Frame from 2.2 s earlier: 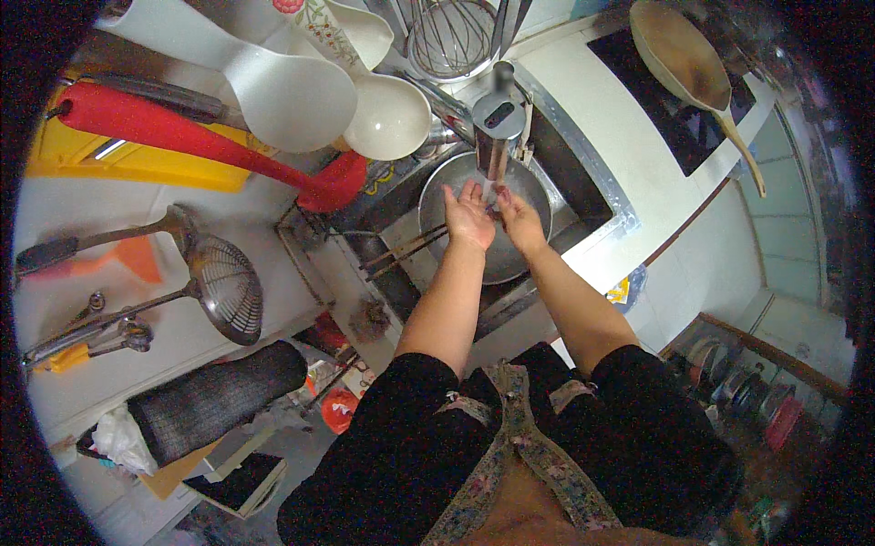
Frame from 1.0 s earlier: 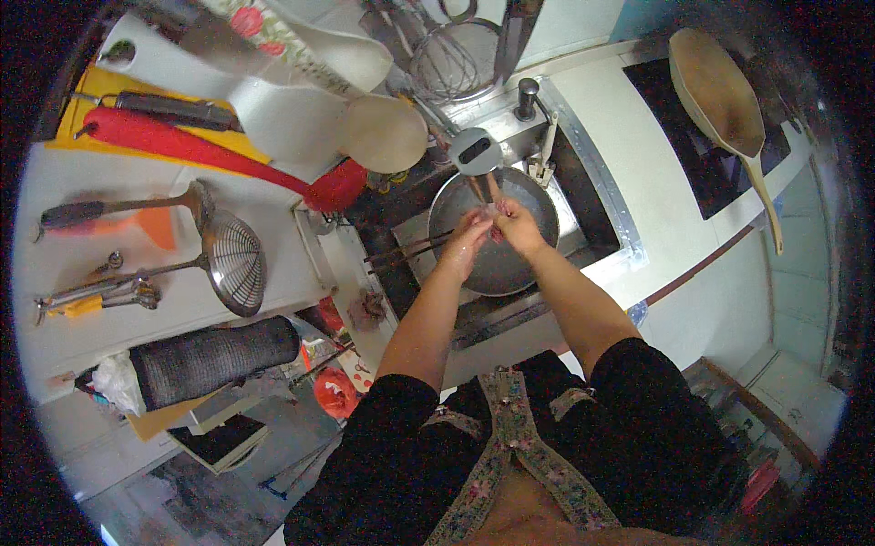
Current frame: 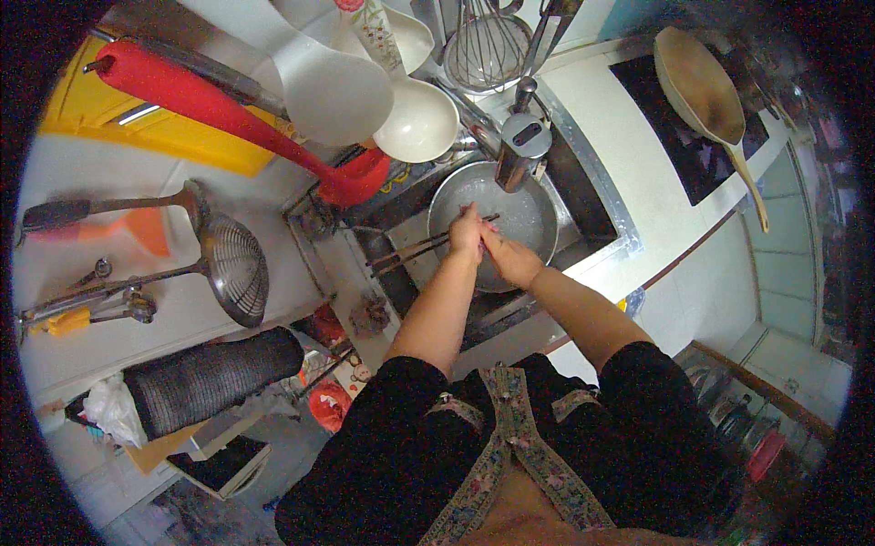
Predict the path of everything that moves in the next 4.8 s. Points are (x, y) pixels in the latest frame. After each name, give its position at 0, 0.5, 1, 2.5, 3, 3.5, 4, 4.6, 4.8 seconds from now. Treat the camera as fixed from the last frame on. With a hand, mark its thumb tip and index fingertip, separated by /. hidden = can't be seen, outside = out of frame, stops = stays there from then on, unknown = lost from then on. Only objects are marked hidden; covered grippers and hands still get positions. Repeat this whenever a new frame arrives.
pink dishcloth: (484, 232) (486, 207) (478, 209) (484, 212) (477, 202) (485, 197) (472, 197) hidden hidden
left hand: (470, 202)/(480, 216) (474, 198)/(480, 201) (466, 191)/(483, 203) (480, 205)/(485, 209) (470, 187)/(483, 192) (484, 201)/(496, 205) (473, 197)/(479, 200) (497, 227)/(492, 212) (482, 213)/(485, 212)
right hand: (490, 250)/(478, 225) (505, 247)/(497, 227) (510, 257)/(499, 247) (504, 255)/(498, 247) (501, 235)/(491, 233) (496, 193)/(495, 204) (490, 211)/(472, 219) (552, 175)/(512, 162) (543, 173)/(506, 163)

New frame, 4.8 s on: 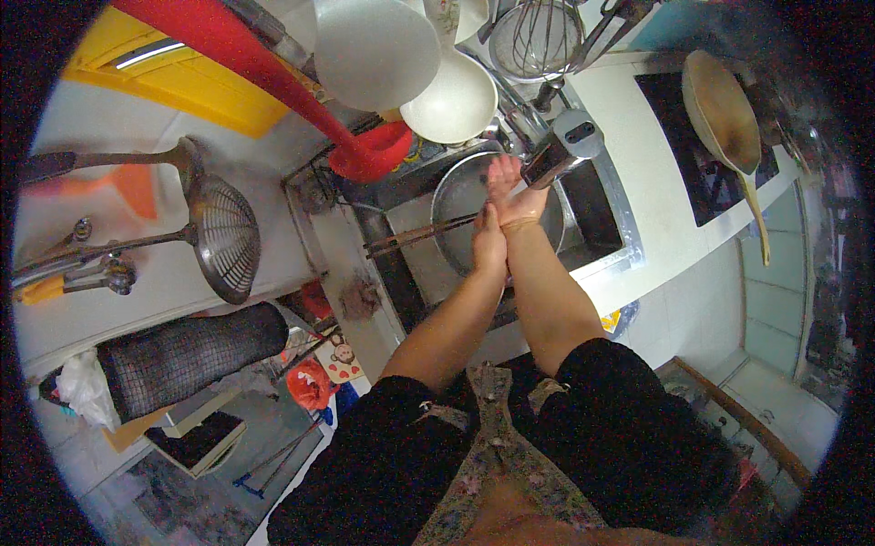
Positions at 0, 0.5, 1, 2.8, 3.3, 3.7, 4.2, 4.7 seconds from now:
pink dishcloth: hidden hidden hidden (481, 201) (517, 215) (516, 219) (505, 221) (477, 185)
left hand: (489, 204)/(491, 204) (499, 194)/(500, 188) (498, 185)/(504, 184) (489, 218)/(485, 205) (506, 223)/(510, 210) (508, 220)/(505, 213) (509, 228)/(507, 226) (475, 187)/(478, 189)
right hand: (556, 172)/(519, 157) (546, 167)/(527, 160) (540, 161)/(522, 158) (570, 190)/(524, 183) (565, 203)/(511, 194) (503, 217)/(516, 190) (504, 219)/(520, 182) (493, 239)/(485, 223)

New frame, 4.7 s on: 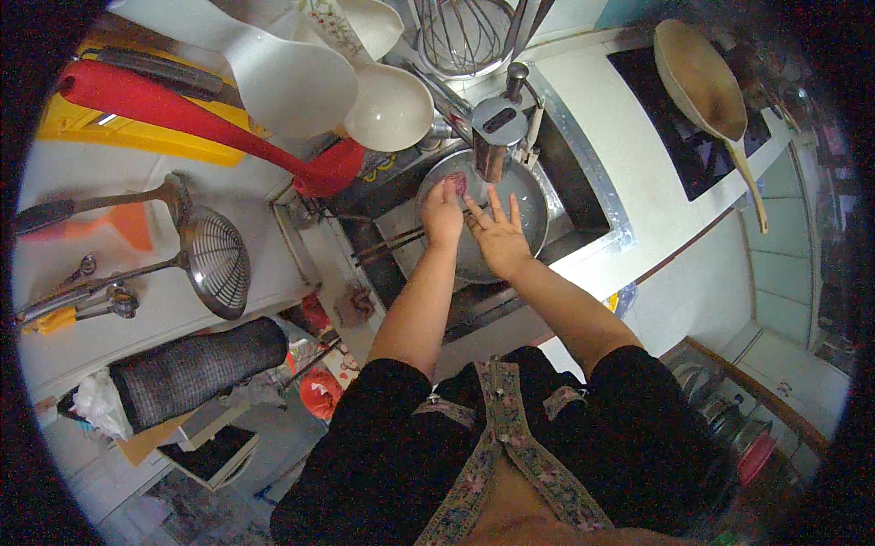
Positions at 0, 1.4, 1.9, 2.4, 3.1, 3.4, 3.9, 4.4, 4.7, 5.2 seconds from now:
pink dishcloth: (457, 184) (468, 198) (485, 198) (499, 230) (459, 243) (451, 233) (495, 189) (479, 218) (508, 198) (462, 236)
pair of long wooden chopsticks: (405, 240) (405, 240) (405, 240) (405, 240) (466, 231) (452, 256) (436, 251) (459, 254) (445, 264) (465, 265)
left hand: (455, 186)/(460, 188) (469, 209)/(474, 201) (482, 200)/(482, 198) (493, 233)/(493, 219) (440, 267)/(440, 276) (439, 280)/(438, 293) (405, 302)/(402, 312) (431, 301)/(422, 308) (407, 320)/(400, 326) (434, 296)/(423, 304)
right hand: (478, 236)/(469, 221) (486, 208)/(482, 204) (494, 203)/(484, 208) (494, 206)/(489, 206) (464, 240)/(460, 240) (457, 216)/(453, 218) (505, 174)/(504, 179) (483, 204)/(480, 205) (516, 180)/(514, 183) (470, 222)/(465, 220)

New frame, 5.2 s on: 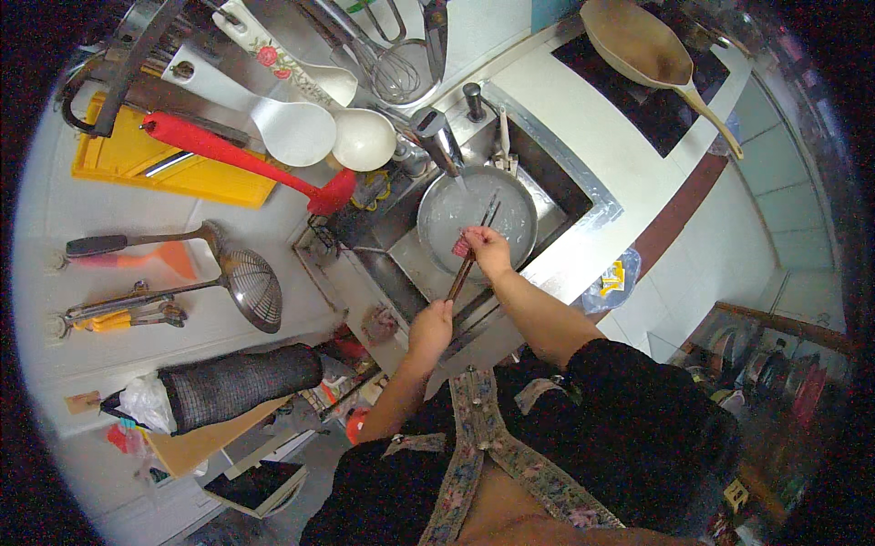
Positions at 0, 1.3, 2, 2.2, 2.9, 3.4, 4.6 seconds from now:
pink dishcloth: (463, 244) (471, 230) (453, 261) (464, 247) (491, 217) (466, 223) (479, 251)
pair of long wooden chopsticks: (466, 263) (435, 276) (449, 281) (457, 277) (429, 260) (446, 267) (500, 180)
left hand: (448, 302)/(441, 312) (406, 332)/(397, 339) (437, 312)/(443, 328) (443, 317)/(435, 328) (411, 328)/(401, 334) (425, 332)/(417, 337) (490, 201)/(481, 206)
right hand: (468, 231)/(463, 230) (458, 220)/(462, 220) (465, 240)/(456, 240) (472, 222)/(466, 223) (490, 187)/(490, 196) (481, 188)/(472, 205) (532, 140)/(524, 152)

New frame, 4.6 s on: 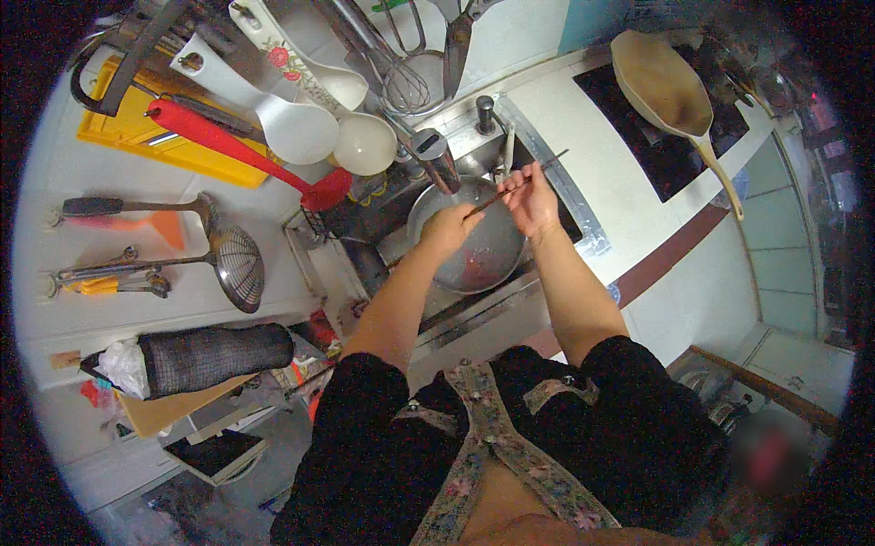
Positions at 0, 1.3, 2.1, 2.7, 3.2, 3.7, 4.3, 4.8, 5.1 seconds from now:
pair of long wooden chopsticks: (495, 199) (452, 199) (454, 201) (452, 207) (455, 203) (457, 199) (440, 203) (387, 215) (338, 215)
left hand: (481, 216)/(472, 219) (454, 201)/(449, 195) (447, 210)/(456, 197) (441, 204)/(456, 200) (447, 201)/(458, 196) (443, 194)/(450, 193) (436, 196)/(432, 193) (330, 217)/(332, 209) (215, 215)/(224, 217)
right hand: (535, 163)/(524, 175) (447, 213)/(444, 201) (455, 220)/(452, 210) (456, 221)/(454, 212) (457, 215)/(457, 208) (455, 212)/(451, 199) (443, 214)/(442, 202) (455, 225)/(453, 215) (471, 235)/(475, 229)

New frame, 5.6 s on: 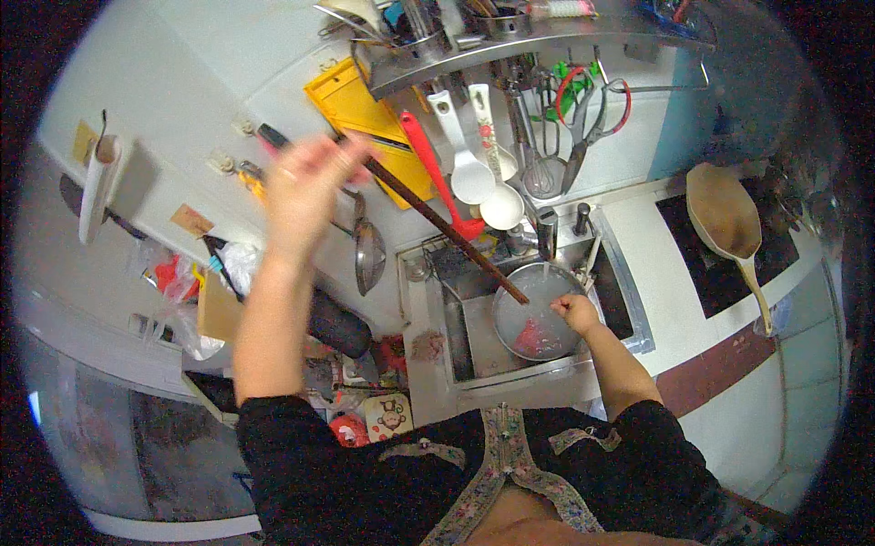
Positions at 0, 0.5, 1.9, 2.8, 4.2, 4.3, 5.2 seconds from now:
pink dishcloth: (530, 336) (530, 336) (528, 347) (555, 336) (543, 328) (543, 328) hidden
pair of long wooden chopsticks: (435, 218) outside hidden hidden hidden hidden hidden
olive-gray handled scissors: hidden hidden hidden (534, 296) (574, 113) (574, 117) hidden
right hand: (554, 306)/(558, 306) (541, 303)/(545, 301) (525, 357)/(525, 349) (554, 338)/(556, 337) (567, 119)/(569, 114) (566, 122)/(567, 118) (550, 353)/(552, 349)

